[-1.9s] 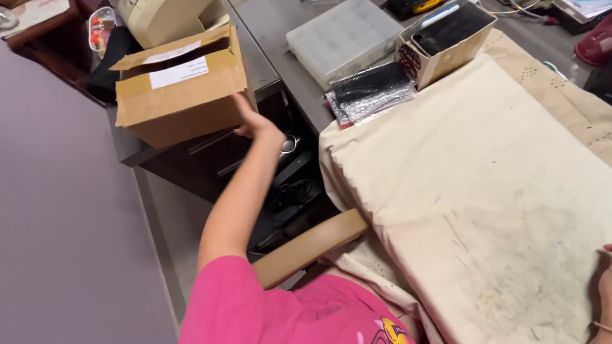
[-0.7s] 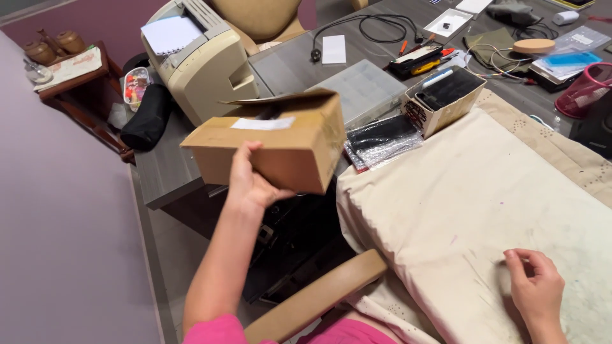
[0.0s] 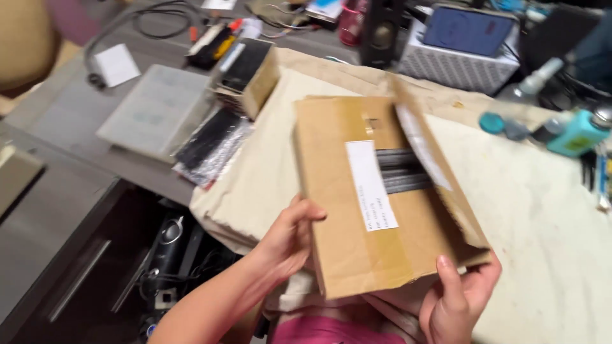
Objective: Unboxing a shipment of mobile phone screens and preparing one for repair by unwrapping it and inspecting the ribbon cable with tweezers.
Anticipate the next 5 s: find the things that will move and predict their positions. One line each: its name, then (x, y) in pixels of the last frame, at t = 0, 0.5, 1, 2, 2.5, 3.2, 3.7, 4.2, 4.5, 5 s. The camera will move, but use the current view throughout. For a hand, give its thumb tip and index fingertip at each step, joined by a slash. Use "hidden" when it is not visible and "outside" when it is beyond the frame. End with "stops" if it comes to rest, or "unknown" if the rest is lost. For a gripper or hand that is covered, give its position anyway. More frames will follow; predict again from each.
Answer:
brown cardboard shipping box: (382, 196) (439, 188) (437, 186) (432, 194) (437, 194) (431, 197) stops
phone screen in bubble-wrap sleeve: hidden hidden hidden hidden hidden (424, 130) (438, 142) (422, 157) (419, 155) (432, 127)
left hand: (323, 217)/(333, 192) (425, 212)/(400, 152) (358, 210)/(377, 173) (372, 266)/(384, 177) (372, 261)/(386, 179) (378, 281)/(386, 177) (431, 139)/(434, 121) (419, 141)/(406, 143) (421, 138)/(406, 147) (408, 83)/(425, 93)
right hand: (443, 261)/(475, 242) (501, 277)/(503, 267) (510, 282)/(501, 262) (464, 296)/(504, 251) (493, 181)/(485, 168) (459, 130)/(470, 132) (446, 160)/(450, 149) (431, 145)/(432, 151) (426, 149)/(423, 158) (457, 125)/(462, 143)

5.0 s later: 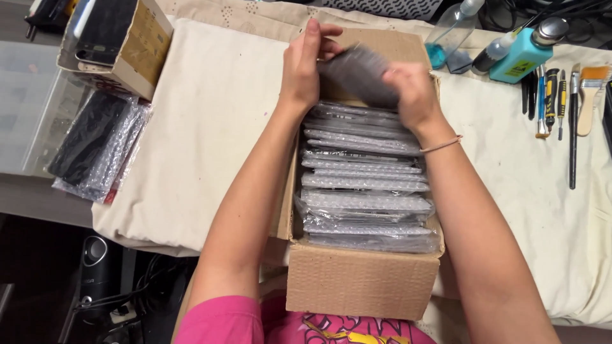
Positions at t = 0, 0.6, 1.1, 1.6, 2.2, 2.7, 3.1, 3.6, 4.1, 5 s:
phone screen in bubble-wrap sleeve: (361, 75) (395, 45) (425, 32) (243, 92) (271, 72) (274, 70) (253, 85) (255, 89) (252, 91) (238, 110)
left hand: (314, 26)/(343, 34) (366, 47)/(369, 25) (412, 85)/outside (230, 112)/(200, 80) (242, 128)/(198, 102) (256, 131)/(195, 105) (265, 136)/(195, 102) (251, 129)/(203, 107) (242, 137)/(203, 108) (256, 131)/(204, 85)
right hand: (387, 71)/(395, 94) (416, 42)/(417, 34) (411, 78)/(405, 55) (256, 68)/(260, 59) (306, 37)/(315, 36) (317, 31)/(319, 29) (294, 51)/(289, 42) (290, 57)/(294, 41) (284, 66)/(287, 39) (255, 90)/(246, 84)

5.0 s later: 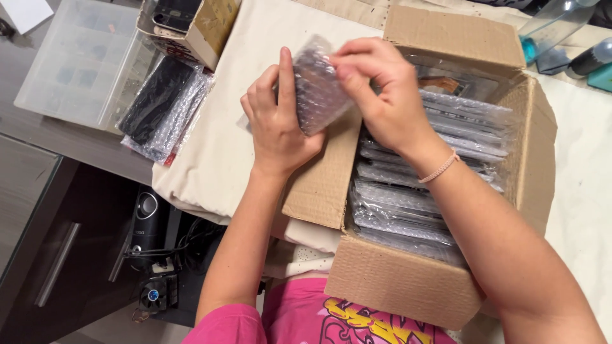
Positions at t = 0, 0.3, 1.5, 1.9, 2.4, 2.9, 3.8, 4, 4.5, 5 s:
phone screen in bubble-wrap sleeve: (314, 88) (256, 83) (251, 105) stops
phone screen in clear plastic bag: (449, 86) (449, 86) (449, 86) (428, 77) (421, 71) (378, 36) (406, 62) (404, 58) (424, 80) (380, 102)
left hand: (321, 112)/(283, 58) (280, 103)/(227, 47) (325, 90)/(284, 42) (325, 93)/(288, 44) (331, 93)/(295, 45) (357, 110)/(348, 67) (323, 89)/(327, 81) (316, 84)/(315, 83) (360, 122)/(353, 85) (339, 108)/(339, 87)
right hand: (339, 69)/(327, 62) (441, 33)/(427, 23) (469, 83)/(464, 77) (444, 86)/(461, 77) (427, 55)/(433, 63) (427, 5)/(445, 18) outside outside/(521, 7) outside/(497, 9) (428, 61)/(420, 5)

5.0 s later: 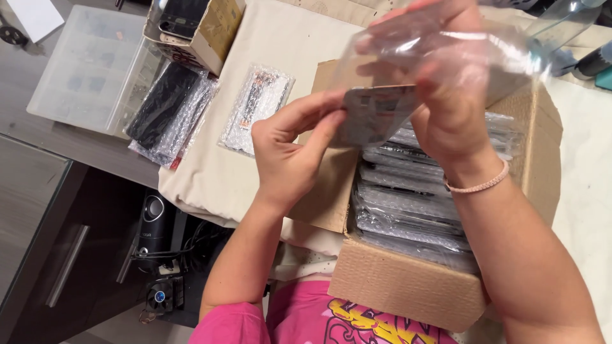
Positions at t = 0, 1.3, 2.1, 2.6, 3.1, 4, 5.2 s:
phone screen in clear plastic bag: (378, 113) (297, 107) (245, 115) (238, 123) stops
phone screen in bubble-wrap sleeve: hidden hidden (420, 108) (430, 62) (414, 54) (372, 55) (358, 62)
left hand: (340, 115)/(340, 94) (292, 100)/(287, 86) (282, 96)/(266, 104) (309, 75)/(293, 55) (355, 100)/(350, 70) (322, 85)/(323, 74) (315, 88)/(320, 80)
right hand: (427, 70)/(420, 14) (352, 107)/(320, 99) (419, 113)/(414, 103) (451, 37)/(460, 60) outside (435, 31)/(454, 5) (429, 23)/(427, 8)

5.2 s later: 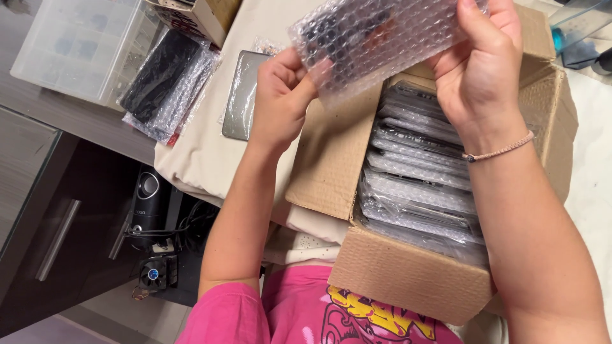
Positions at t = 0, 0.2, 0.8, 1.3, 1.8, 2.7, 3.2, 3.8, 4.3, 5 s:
phone screen in bubble-wrap sleeve: (381, 38) (375, 37) (235, 49) (258, 88) stops
phone screen with orange ribbon cable in clear bag: hidden hidden (442, 98) (442, 98) (445, 104) (459, 25) (370, 70) (350, 59) (340, 51) (338, 51)
left hand: (330, 65)/(335, 57) (322, 59)/(323, 50) (204, 68)/(207, 47) (234, 101)/(222, 99) (256, 61)/(218, 41) (326, 57)/(356, 60) (364, 114)/(373, 60) (328, 85)/(344, 35) (336, 86)/(329, 32) (311, 69)/(307, 30)
right hand: outside (432, 6)/outside (491, 3)/(479, 3) (460, 82)/(457, 80) (444, 106)/(435, 100) (494, 6)/(501, 36) (432, 34)/outside (367, 86)/(351, 81) (379, 45)/(417, 29) (350, 88)/(353, 45)

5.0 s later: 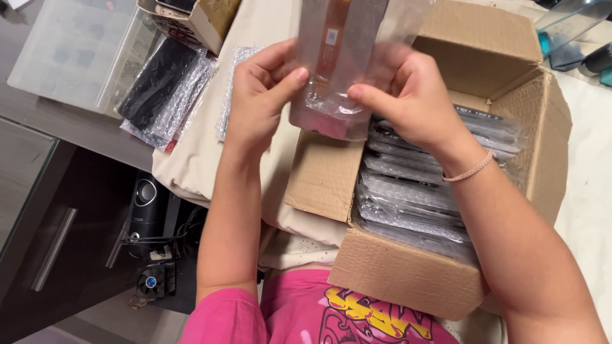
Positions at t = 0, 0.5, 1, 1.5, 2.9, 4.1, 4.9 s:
phone screen with orange ribbon cable in clear bag: (337, 55) (245, 90) (250, 99) stops
left hand: (310, 73)/(306, 36) (222, 106)/(211, 55) (286, 219)/(294, 201) (340, 269)/(356, 214) (448, 90)/(461, 61) (434, 50)/(400, 10) (423, 64)/(419, 26)
right hand: (349, 92)/(351, 50) (364, 70)/(394, 13) (597, 288)/(581, 308) (453, 287)/(496, 247) (461, 84)/(469, 60) (457, 107)/(440, 99) (525, 110)/(516, 91)

